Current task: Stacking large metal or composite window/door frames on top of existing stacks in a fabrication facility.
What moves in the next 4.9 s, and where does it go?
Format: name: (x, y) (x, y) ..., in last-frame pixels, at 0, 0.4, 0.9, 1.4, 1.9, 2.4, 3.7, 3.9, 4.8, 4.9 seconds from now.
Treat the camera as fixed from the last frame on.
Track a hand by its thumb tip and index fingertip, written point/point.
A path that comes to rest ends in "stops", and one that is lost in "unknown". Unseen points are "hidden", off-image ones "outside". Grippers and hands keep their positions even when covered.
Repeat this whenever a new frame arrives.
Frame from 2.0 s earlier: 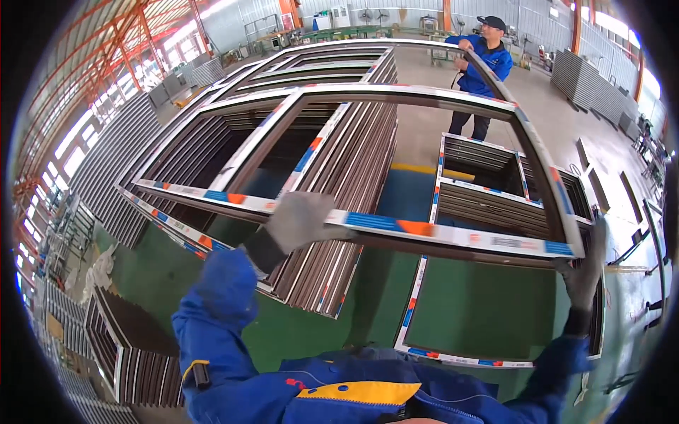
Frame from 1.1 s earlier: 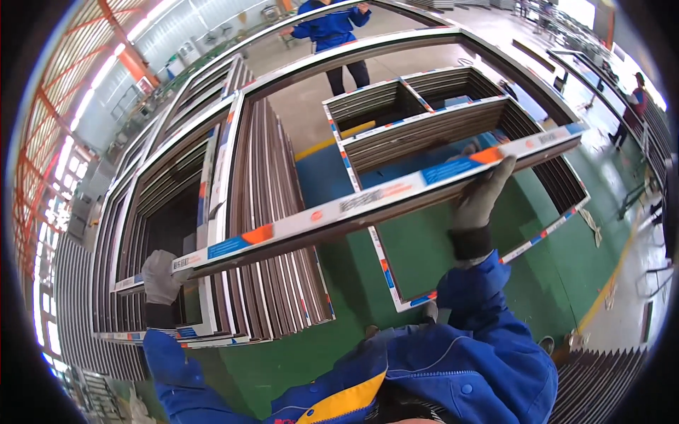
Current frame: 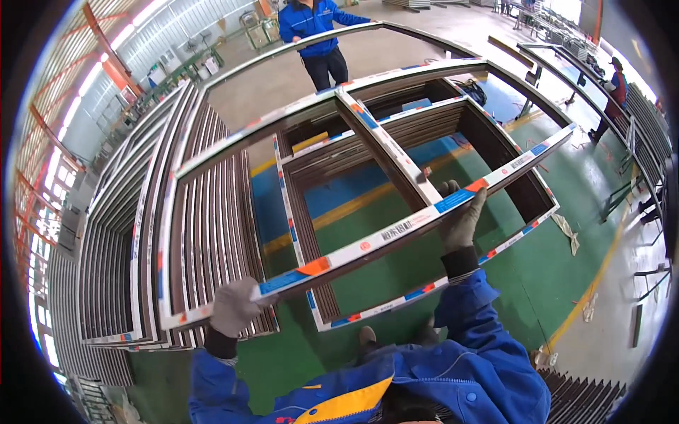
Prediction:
large window frame with printed tape: (339, 117) (438, 114) (458, 129) (455, 136) (483, 131) (482, 138) (383, 169) (368, 181) (396, 165) (401, 171)
left hand: (276, 298)/(252, 295) (438, 288)/(417, 291) (371, 296)/(376, 297) (457, 277)/(463, 273) (513, 269)/(512, 269) (526, 259)/(526, 259) (334, 272)/(333, 259) (332, 271)/(331, 264) (383, 300)/(378, 295) (391, 305)/(385, 300)
right hand: (486, 193)/(455, 186) (509, 200)/(494, 200) (539, 183)/(531, 189) (539, 158)/(534, 164) (533, 161)/(529, 162) (532, 167)/(528, 160) (468, 254)/(474, 249) (472, 253)/(477, 248) (488, 214)/(489, 208) (486, 215)/(486, 209)

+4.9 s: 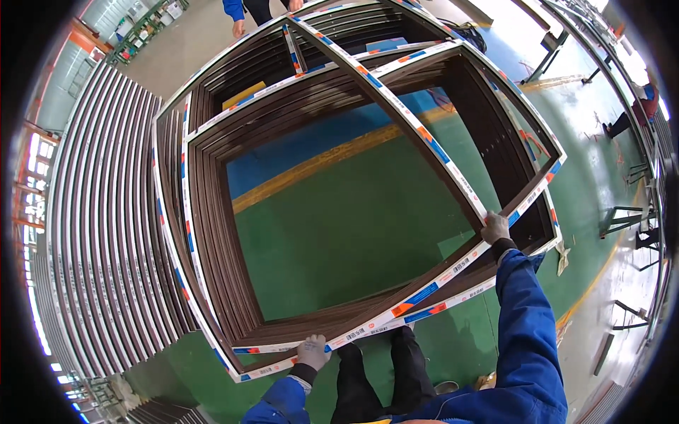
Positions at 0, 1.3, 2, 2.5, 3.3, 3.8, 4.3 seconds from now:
large window frame with printed tape: (339, 164) (301, 163) (294, 153) stops
left hand: (331, 351)/(323, 343) (309, 382)/(299, 368) (293, 389)/(291, 385) (295, 379)/(293, 376) (268, 367)/(269, 362) (292, 391)/(298, 388) (300, 401)/(298, 401)
right hand: (489, 228)/(490, 218) (417, 340)/(429, 320) unknown

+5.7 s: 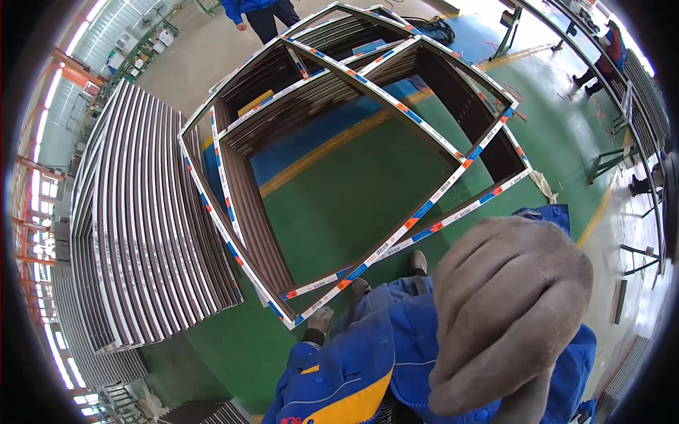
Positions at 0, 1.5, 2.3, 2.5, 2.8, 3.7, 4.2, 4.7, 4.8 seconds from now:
left hand: (333, 314)/(332, 312) (338, 312)/(336, 311) (327, 334)/(328, 332) (281, 342)/(280, 343) (169, 358)/(157, 359) (118, 350)/(121, 344) stops
right hand: outside/(446, 409) (390, 243)/(395, 241) (310, 272)/(317, 266) (292, 286)/(296, 278) (228, 305)/(227, 296) (115, 338)/(120, 335) stops

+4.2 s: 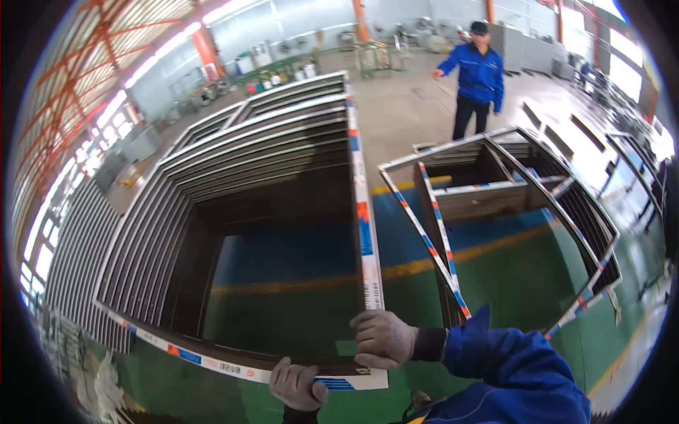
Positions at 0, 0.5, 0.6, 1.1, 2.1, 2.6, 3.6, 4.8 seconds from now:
left hand: (319, 379)/(312, 371) (318, 374)/(314, 370) (319, 374)/(314, 370) (318, 375)/(314, 372) (307, 356)/(301, 345) (340, 348)/(325, 330) (321, 351)/(305, 336) (333, 361)/(318, 344)
right hand: (361, 358)/(369, 355) (361, 354)/(367, 351) (362, 354)/(367, 351) (361, 355)/(368, 352) (548, 291)/(548, 288) (539, 338)/(546, 331) (520, 376)/(519, 375) (514, 368)/(512, 367)

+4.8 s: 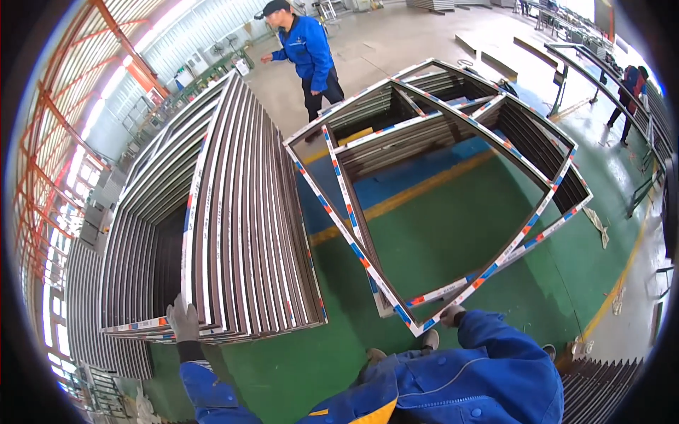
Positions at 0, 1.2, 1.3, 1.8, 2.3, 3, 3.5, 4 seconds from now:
large window frame with printed tape: (430, 170) (430, 170) (430, 170) (430, 170) (430, 170) (475, 168) (475, 152) (511, 122)
left hand: (187, 307)/(179, 295) (195, 301)/(191, 304) (193, 300)/(190, 305) (244, 253)/(239, 248) (377, 318)/(375, 301) (465, 308)/(457, 298) (454, 302)/(449, 294) (470, 258)/(465, 257)
right hand: (440, 320)/(441, 318) (433, 332)/(435, 331) (432, 332)/(435, 330) (456, 328)/(459, 325) (494, 327)/(495, 326) (531, 214)/(530, 218) (532, 211)/(532, 212) (549, 171)/(548, 175)

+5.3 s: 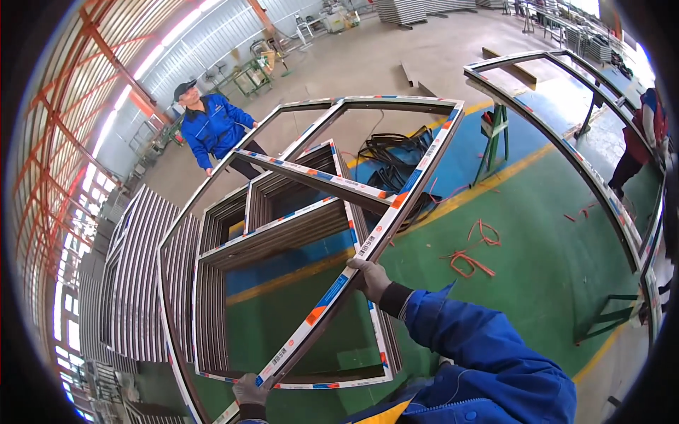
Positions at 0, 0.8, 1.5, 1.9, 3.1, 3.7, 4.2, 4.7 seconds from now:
large window frame with printed tape: (286, 223) (315, 141) (338, 89) (326, 86) (321, 104) (346, 127) (303, 135) (303, 135)
left hand: (271, 380)/(257, 384) (354, 268)/(338, 279) (382, 136)/(373, 140) (382, 112)/(376, 115) (384, 98)/(379, 101) (392, 126)/(389, 127) (406, 116)/(406, 117) (450, 110)/(451, 112)
right hand: (350, 263)/(351, 262) (394, 153)/(392, 159) (378, 106)/(380, 109) (374, 100)/(375, 104) (366, 95)/(367, 95) (382, 95)/(383, 98) (383, 90)/(382, 92) (373, 103)/(369, 109)

